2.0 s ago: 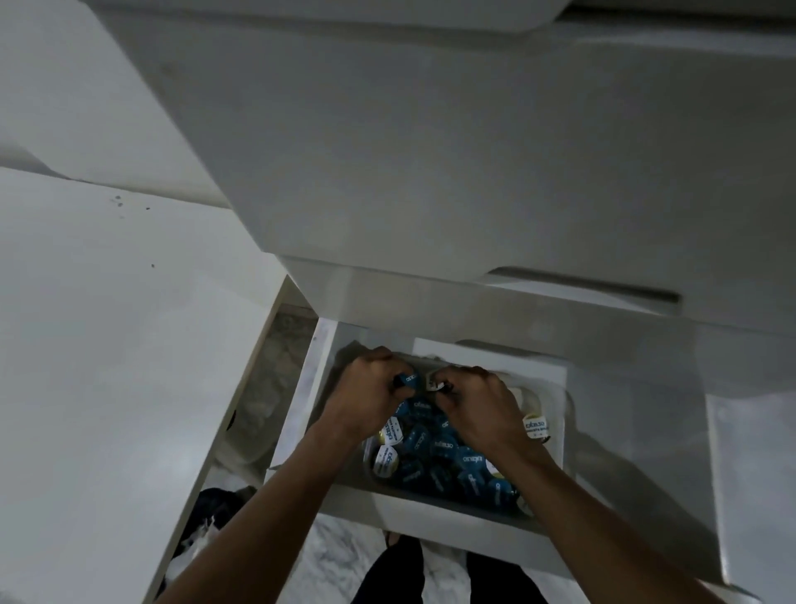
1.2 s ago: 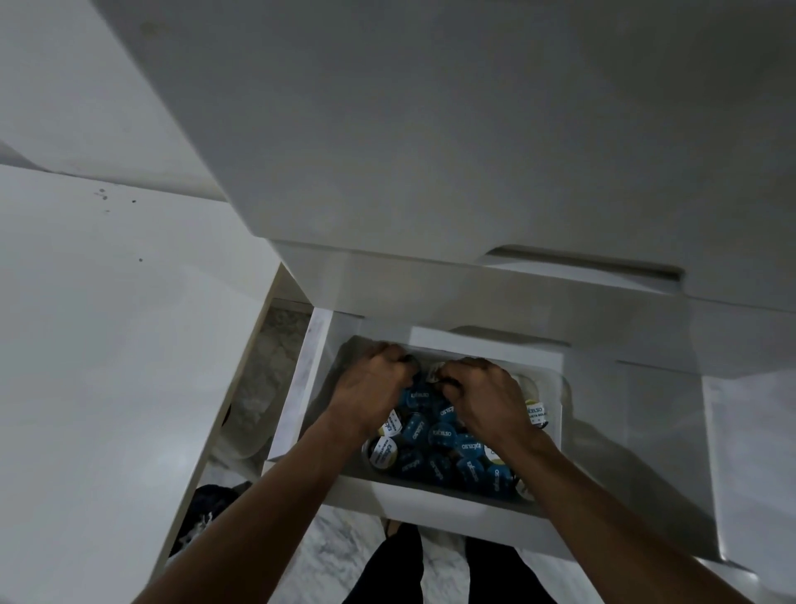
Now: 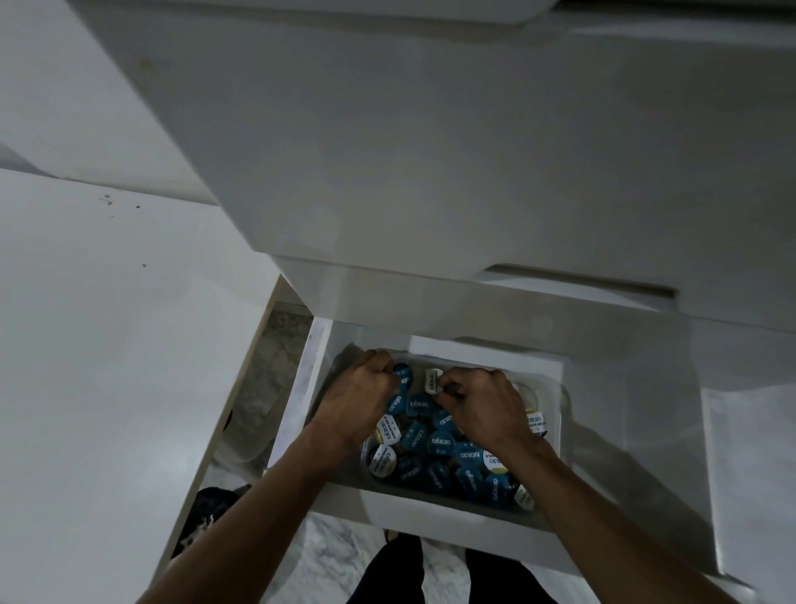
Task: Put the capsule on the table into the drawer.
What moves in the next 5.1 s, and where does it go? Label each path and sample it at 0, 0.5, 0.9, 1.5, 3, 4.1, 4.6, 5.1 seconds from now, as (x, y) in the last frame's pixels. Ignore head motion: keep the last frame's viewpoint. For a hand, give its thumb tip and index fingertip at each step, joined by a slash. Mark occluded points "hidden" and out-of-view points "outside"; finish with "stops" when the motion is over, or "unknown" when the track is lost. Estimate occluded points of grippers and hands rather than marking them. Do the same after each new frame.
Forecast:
blue-lidded coffee capsule: hidden hidden hidden (734, 294) (734, 294) outside outside outside
blue-lidded coffee capsule: hidden hidden hidden (773, 313) (773, 313) outside outside outside
left hand: (398, 388)/(404, 379) (404, 385)/(407, 371) (415, 386)/(415, 371) (711, 507)/(686, 471) (744, 320)/(731, 286) outside/(790, 307) outside outside
right hand: (437, 392)/(437, 379) (436, 390)/(436, 373) (451, 394)/(459, 374) outside (777, 340)/(778, 305) outside outside outside

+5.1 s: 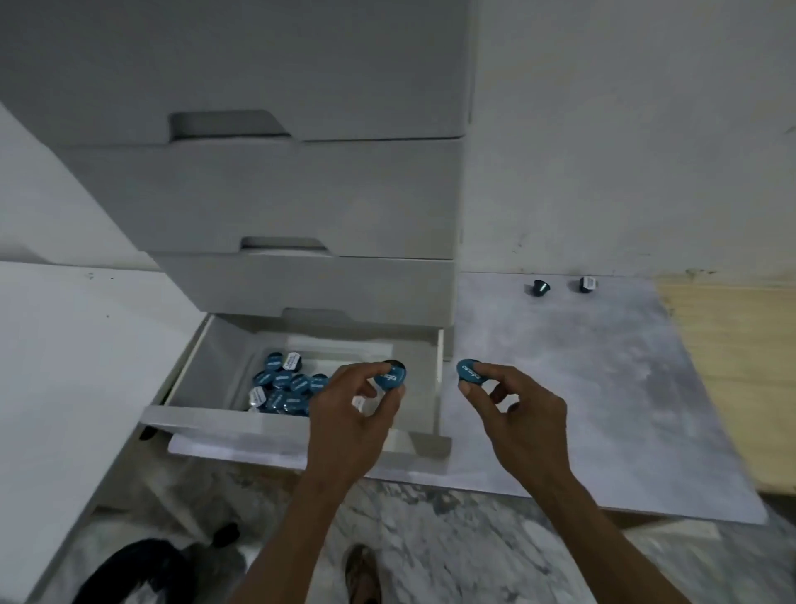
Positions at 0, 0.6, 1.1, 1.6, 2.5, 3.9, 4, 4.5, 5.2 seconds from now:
blue-lidded coffee capsule: (391, 374) (298, 349) (309, 360) stops
blue-lidded coffee capsule: (470, 371) (333, 353) (330, 361) stops
left hand: (397, 388)/(389, 369) (299, 357)/(302, 346) (307, 364)/(314, 355) (304, 362)/(313, 365) (305, 364)/(304, 371) (454, 359)/(445, 344) (524, 368)/(511, 350) (613, 305)/(599, 294) (554, 290)/(539, 276)
right hand: (467, 386)/(474, 369) (329, 362)/(333, 354) (331, 364)/(331, 354) (330, 362)/(330, 356) (327, 367)/(334, 360) (487, 364)/(501, 344) (565, 370)/(575, 351) (664, 300)/(671, 289) (581, 290)/(589, 276)

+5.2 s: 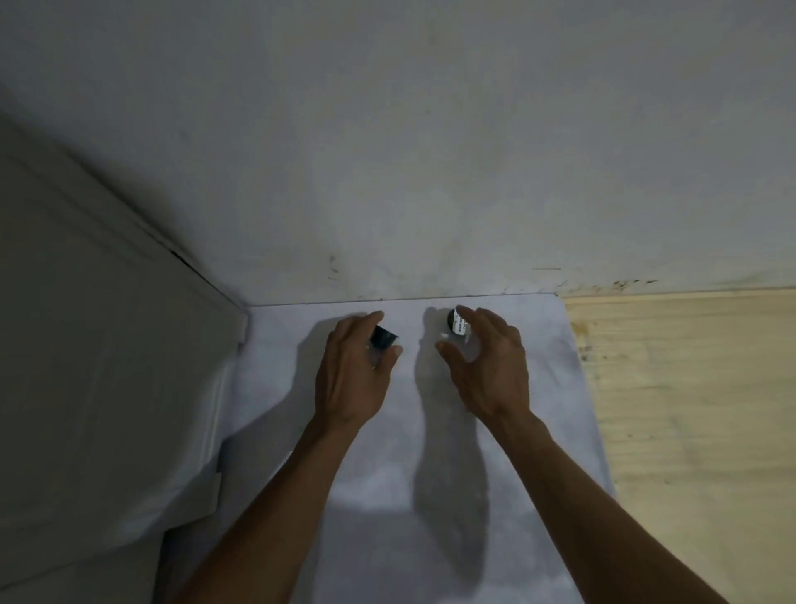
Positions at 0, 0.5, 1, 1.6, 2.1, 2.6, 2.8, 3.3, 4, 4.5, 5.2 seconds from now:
blue-lidded coffee capsule: (383, 338) (393, 333) (394, 334) (359, 442) outside outside outside outside outside outside outside
white-lidded coffee capsule: (458, 324) (454, 326) (454, 330) (476, 448) outside outside outside outside outside outside outside
left hand: (398, 346)/(378, 315) (404, 347)/(388, 330) (405, 347)/(385, 331) (374, 461)/(351, 439) outside outside outside outside outside outside outside
right hand: (443, 343)/(460, 310) (445, 331)/(453, 321) (451, 339)/(457, 327) (464, 469)/(489, 444) outside outside outside outside outside outside outside

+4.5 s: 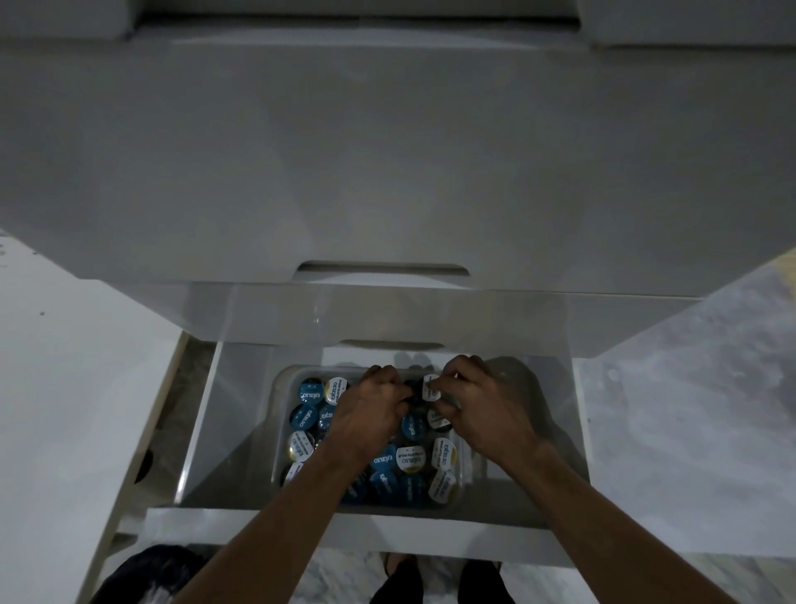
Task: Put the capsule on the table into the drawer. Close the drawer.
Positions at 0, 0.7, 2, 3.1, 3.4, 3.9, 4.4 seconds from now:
white plastic drawer: (388, 446) (388, 446) (388, 446) (388, 446) (401, 414) (404, 353) (403, 329)
white-lidded coffee capsule: (430, 387) (435, 391) (437, 403) (437, 403) (437, 403) hidden hidden
left hand: (407, 395)/(414, 396) (411, 395)/(412, 394) (386, 426)/(374, 389) (329, 562)/(272, 510) (334, 501)/(282, 459) (349, 396)/(301, 352) (356, 357)/(304, 326)
right hand: (441, 402)/(434, 390) (443, 414)/(438, 412) (423, 422)/(429, 389) (417, 560)/(465, 522) (418, 497)/(459, 463) (425, 388)/(458, 349) (415, 350)/(458, 322)

